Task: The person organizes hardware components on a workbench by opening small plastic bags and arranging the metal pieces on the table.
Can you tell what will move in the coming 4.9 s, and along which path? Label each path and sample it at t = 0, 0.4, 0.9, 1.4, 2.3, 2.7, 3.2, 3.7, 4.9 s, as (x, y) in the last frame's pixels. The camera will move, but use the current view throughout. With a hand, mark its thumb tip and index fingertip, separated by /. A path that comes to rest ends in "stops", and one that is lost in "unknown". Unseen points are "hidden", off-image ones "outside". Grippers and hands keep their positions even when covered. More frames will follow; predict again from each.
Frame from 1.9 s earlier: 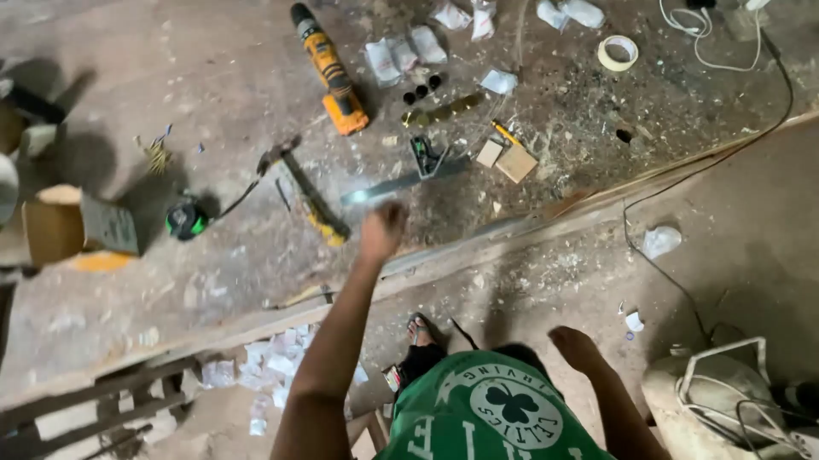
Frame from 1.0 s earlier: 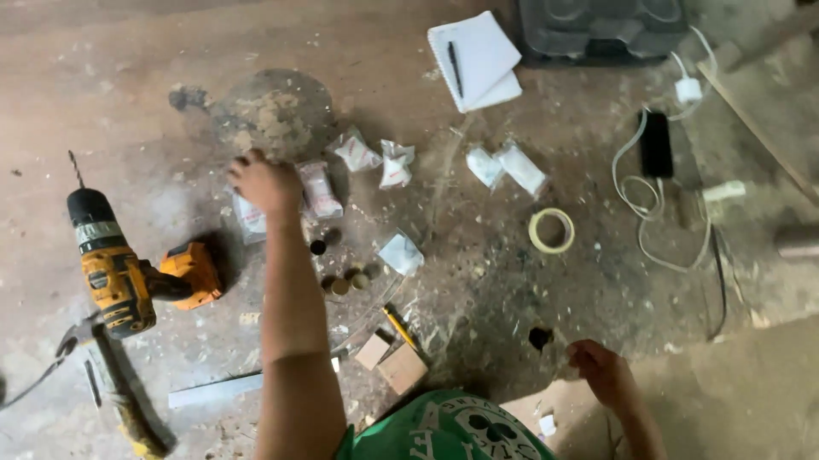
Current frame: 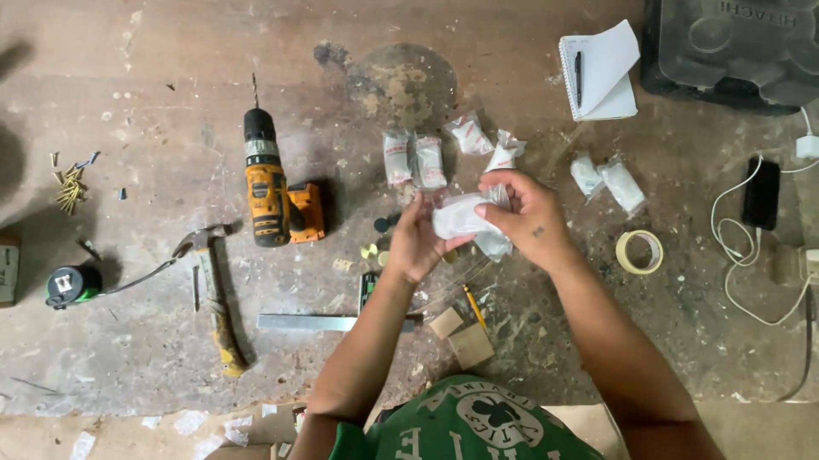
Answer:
clear plastic bag: (468, 215) (456, 210) (249, 360) hidden hidden hidden hidden hidden hidden
clear plastic bag: (397, 156) (397, 156) (397, 156) (397, 156) (397, 156) (397, 156) (397, 156) (397, 156) (475, 242)
white wrapping sleeve: (463, 217) (442, 221) (369, 281) (277, 363) (368, 346) hidden hidden hidden hidden
brass cup drawer pull: hidden hidden hidden hidden (286, 354) (245, 392) (351, 253) (367, 155) (361, 163)
left hand: (418, 193)/(449, 189) (426, 224)/(430, 215) (326, 275)/(318, 267) (281, 363)/(273, 356) (286, 346)/(288, 319) (263, 397)/(247, 374) (359, 252)/(349, 235) (376, 166)/(357, 162) (461, 249)/(466, 232)
right hand: (476, 212)/(482, 179) (463, 170)/(456, 160) (267, 313)/(257, 308) (270, 356)/(271, 326) (392, 320)/(390, 314) (327, 423)/(341, 404) (441, 378)/(437, 365) (481, 344)/(475, 333) (497, 246)/(498, 250)

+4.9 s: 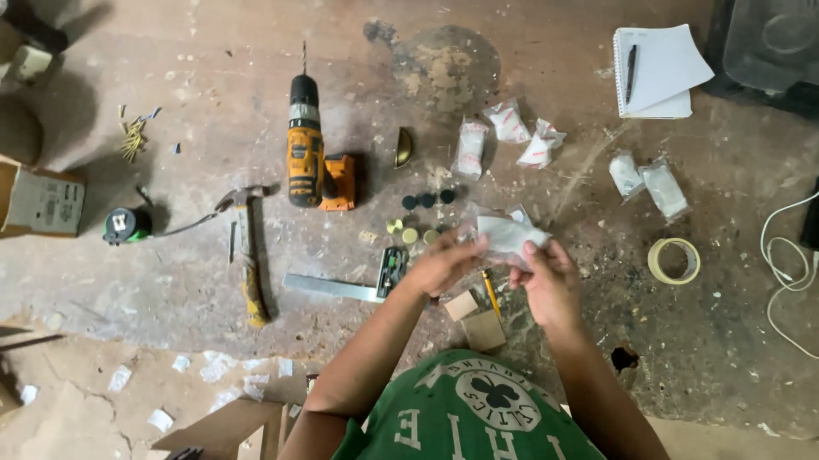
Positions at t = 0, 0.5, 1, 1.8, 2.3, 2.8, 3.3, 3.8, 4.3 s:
clear plastic bag: (507, 236) (495, 289) (499, 311) (500, 339) (516, 327) (515, 320) (536, 382) outside outside
left hand: (492, 240)/(499, 225) (482, 282)/(484, 285) (488, 322)/(494, 302) (497, 353)/(498, 341) (505, 332)/(505, 338) (503, 319)/(503, 317) (534, 394)/(531, 381) outside outside
right hand: (529, 242)/(530, 246) (502, 295)/(509, 277) (508, 310)/(506, 314) (508, 341)/(511, 342) (519, 331)/(536, 335) (527, 329)/(531, 340) (537, 377)/(544, 369) outside outside

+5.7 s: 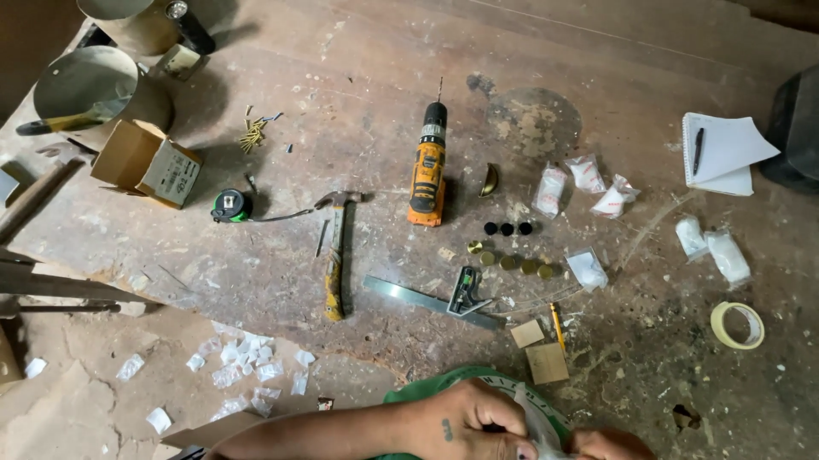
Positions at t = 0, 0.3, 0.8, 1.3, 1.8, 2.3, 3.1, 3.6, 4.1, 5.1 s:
clear plastic bag: (540, 428) (553, 367) (545, 367) (568, 420) outside outside (603, 352) (587, 344) (604, 320) (636, 304)
left hand: (530, 447)/(520, 459) (535, 350)/(536, 362) (539, 357)/(544, 362) (573, 420)/(583, 409) outside outside (588, 378)/(602, 372) (588, 351)/(585, 342) (599, 314)/(596, 302) (606, 322)/(600, 304)
right hand: outside (572, 387)/(571, 386) (566, 380)/(555, 360) (582, 416)/(571, 413) outside outside (615, 340)/(605, 338) (601, 368)/(607, 351) (615, 333)/(616, 333) (679, 306)/(669, 313)

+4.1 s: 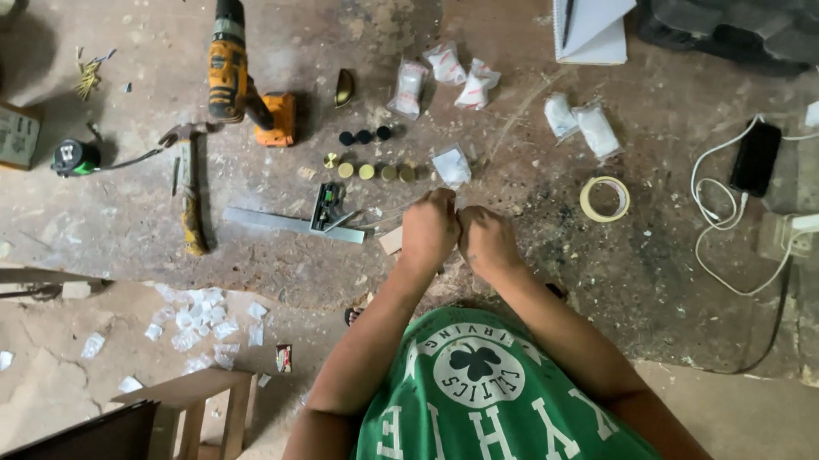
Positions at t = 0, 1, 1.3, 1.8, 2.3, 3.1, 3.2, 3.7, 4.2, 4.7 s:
clear plastic bag: (457, 217) (455, 189) (413, 209) (370, 237) (296, 270) (247, 264) (246, 250) hidden hidden hidden
white wrapping sleeve: hidden (453, 189) (413, 209) (364, 246) (299, 280) (201, 342) (182, 338) (230, 313) (347, 268) (363, 180)
left hand: (453, 211)/(451, 201) (423, 211)/(422, 195) (369, 184)/(401, 196) (354, 268)/(366, 243) (287, 292)/(290, 284) (198, 357)/(189, 348) (182, 358)/(179, 335) (219, 322)/(224, 310) (329, 249)/(306, 258) (352, 153)/(337, 179)
right hand: (465, 227)/(467, 227) (498, 185)/(494, 195) (444, 204)/(445, 201) (380, 214)/(380, 220) (300, 245)/(305, 256) (260, 231)/(271, 235) (259, 222)/(267, 220) (257, 296)/(245, 288) (378, 243)/(359, 248) (400, 183)/(383, 200)

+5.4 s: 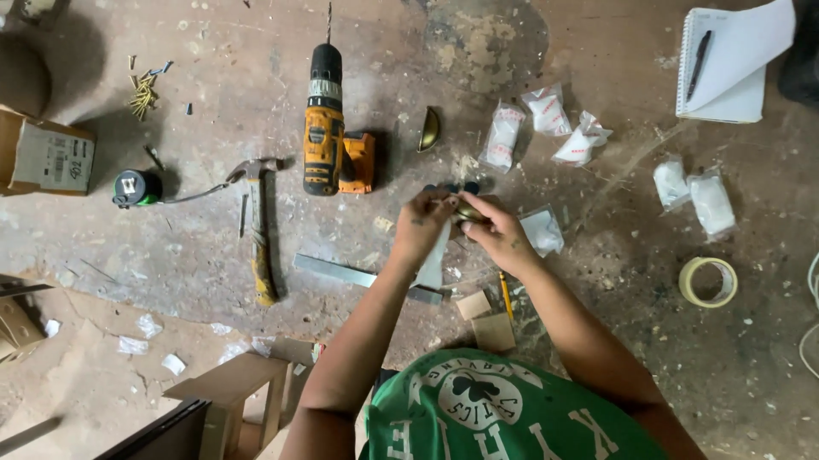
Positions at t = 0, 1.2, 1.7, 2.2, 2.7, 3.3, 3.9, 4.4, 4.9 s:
clear plastic bag with white-wrapped part: (503, 135) (505, 128) (491, 198) (453, 312) (484, 307) (471, 346) (429, 378) (419, 445) outside
white wrapping sleeve: (434, 257) hidden (373, 337) hidden hidden hidden hidden hidden hidden
brass cup drawer pull: (468, 213) (452, 137) stops
left hand: (460, 200)/(454, 194) (413, 152)/(416, 157) (416, 311)/(406, 318) (407, 309)/(410, 282) (433, 291)/(437, 289) (472, 328)/(465, 340) (426, 370)/(426, 366) outside/(402, 449) outside
right hand: (465, 221)/(463, 193) (490, 147)/(521, 125) (517, 190)/(493, 190) (471, 287)/(439, 291) (523, 301)/(516, 302) (476, 334)/(473, 337) (449, 368)/(443, 371) (430, 451)/(442, 449) outside

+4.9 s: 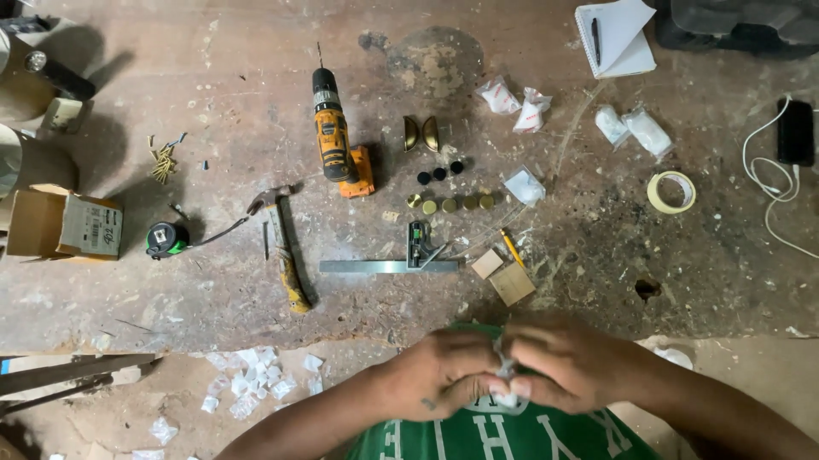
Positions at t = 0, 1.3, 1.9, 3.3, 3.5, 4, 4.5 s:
clear plastic bag with white-wrapped part: (507, 381) (509, 294) (484, 282) (466, 335) (441, 411) (464, 391) (579, 285)
left hand: (501, 383)/(508, 385) (492, 278)/(499, 269) (475, 266)/(477, 270) (469, 339)/(466, 330) (438, 403)/(440, 403) (461, 380)/(453, 392) (557, 261)/(567, 261)
right hand: (515, 384)/(505, 373) (522, 269)/(537, 234) (499, 256)/(497, 263) (474, 342)/(477, 340) (446, 410)/(454, 409) (485, 390)/(496, 402) (584, 269)/(576, 265)

